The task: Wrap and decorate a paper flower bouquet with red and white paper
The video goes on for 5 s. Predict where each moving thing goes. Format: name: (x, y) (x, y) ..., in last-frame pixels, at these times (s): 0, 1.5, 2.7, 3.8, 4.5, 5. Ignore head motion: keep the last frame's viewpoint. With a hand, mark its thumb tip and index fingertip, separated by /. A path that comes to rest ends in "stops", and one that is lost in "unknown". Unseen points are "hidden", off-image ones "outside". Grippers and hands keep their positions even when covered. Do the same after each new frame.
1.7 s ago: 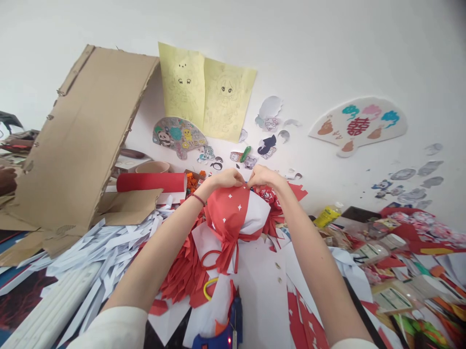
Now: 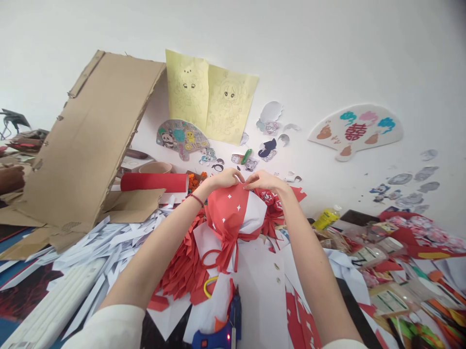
left hand: (235, 184)/(245, 184) outside (221, 343)/(225, 337) (209, 332)/(214, 329) (207, 335)/(214, 331) (213, 336)/(218, 331)
right hand: (244, 189)/(244, 188) outside outside/(320, 337) (311, 322)/(307, 328) (313, 322)/(311, 326) (314, 324)/(311, 325)

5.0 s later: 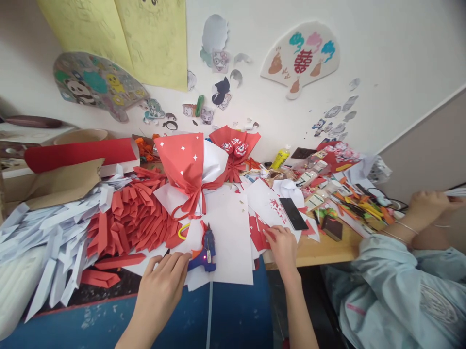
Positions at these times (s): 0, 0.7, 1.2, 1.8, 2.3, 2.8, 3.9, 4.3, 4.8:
left hand: (185, 260)/(191, 257) (187, 263)/(193, 259) (191, 262)/(198, 259) (190, 263)/(197, 260) (189, 263)/(195, 259) (186, 261)/(195, 258) (217, 240)/(215, 248) (215, 239)/(213, 246) (212, 241)/(210, 249)
right hand: (267, 229)/(266, 231) (266, 230)/(262, 233) (267, 229)/(264, 231) (267, 230)/(264, 229) (263, 220)/(260, 219) (259, 219)/(258, 223) (222, 239)/(221, 243) stops

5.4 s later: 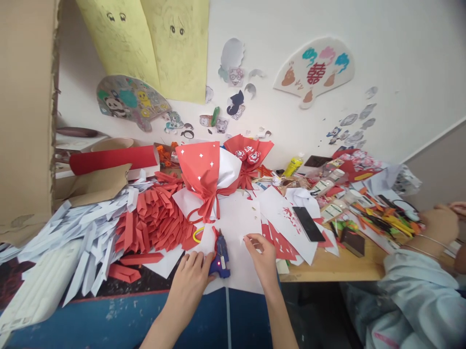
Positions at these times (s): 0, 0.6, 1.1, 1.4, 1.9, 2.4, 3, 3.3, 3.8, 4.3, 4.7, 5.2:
blue hot glue gun: (220, 259) (214, 269) (212, 269) (212, 270) (211, 270) (219, 262) stops
small white paper star: (242, 238) (237, 229) (234, 234) (234, 235) (233, 235) (247, 235) (235, 231) (231, 237) (222, 248) (186, 187) (189, 180) (204, 172)
left hand: (210, 272)/(211, 254) (199, 281)/(208, 262) (195, 282)/(205, 266) (194, 281)/(205, 268) (195, 281)/(204, 269) (206, 271)/(211, 255) (205, 250)/(207, 240) (217, 231)/(220, 230) (210, 242)/(212, 246) (183, 185)/(182, 189) (186, 178)/(185, 180) (201, 168)/(200, 171)
right hand: (245, 237)/(246, 240) (242, 231)/(239, 232) (239, 235)/(236, 236) (240, 236)/(237, 237) (240, 237)/(237, 238) (248, 232)/(246, 234) (234, 229)/(234, 238) (223, 231)/(220, 241) (220, 238)/(218, 248) (209, 203)/(217, 190) (203, 198)/(220, 193) (217, 195)/(225, 192)

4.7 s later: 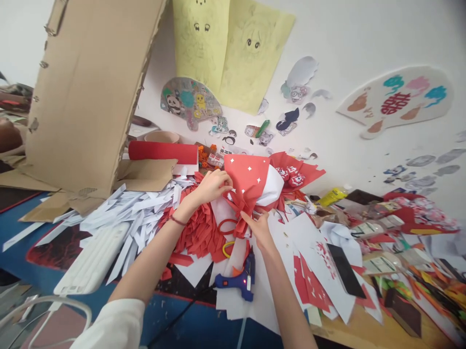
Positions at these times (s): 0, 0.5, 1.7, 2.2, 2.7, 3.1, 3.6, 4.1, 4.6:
red and white paper bouquet with stars: (250, 184) (263, 184) (274, 185) (270, 184) stops
small white paper star: (233, 190) (253, 187) hidden hidden hidden hidden hidden hidden (259, 180)
left hand: (231, 187)/(229, 189) (250, 182)/(248, 184) (263, 182)/(258, 186) (255, 170)/(254, 176) (257, 168)/(254, 173) (259, 168)/(254, 173) (256, 175)/(254, 173) (256, 172)/(252, 174) (256, 178)/(255, 178)
right hand: (242, 211)/(257, 209) (258, 213)/(264, 210) (265, 213)/(268, 211) stops

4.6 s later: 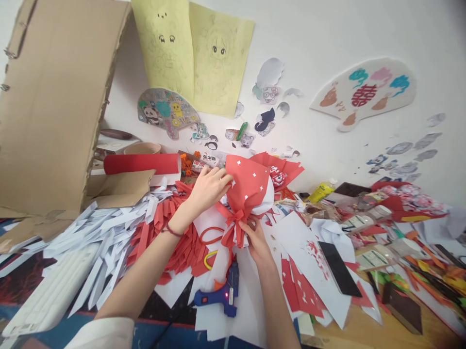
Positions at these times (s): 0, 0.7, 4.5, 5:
right hand: (241, 221)/(248, 216) (240, 223)/(248, 215) (328, 325)/(318, 299) (323, 326)/(309, 294)

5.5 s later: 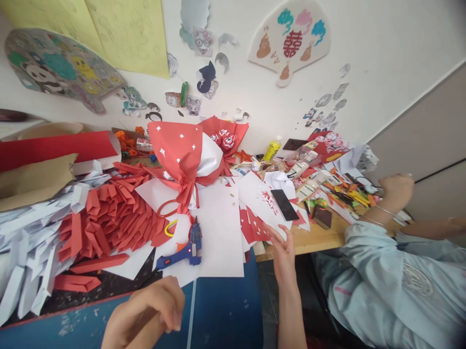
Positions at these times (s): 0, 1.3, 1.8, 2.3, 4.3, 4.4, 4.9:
blue hot glue gun: (191, 247) (191, 247) (191, 247) (191, 247) hidden (151, 268) (147, 281)
small white paper star: hidden (227, 221) (203, 219) (197, 221) (199, 241) stops
left hand: (164, 309)/(172, 326) (220, 221)/(221, 221) (200, 216)/(200, 221) (193, 220)/(194, 224) unknown
right hand: (274, 235)/(279, 228) (227, 216)/(226, 220) (204, 215)/(204, 220) (200, 219)/(200, 223) (209, 247)/(203, 249) (208, 244)/(202, 251) (206, 243)/(205, 250)

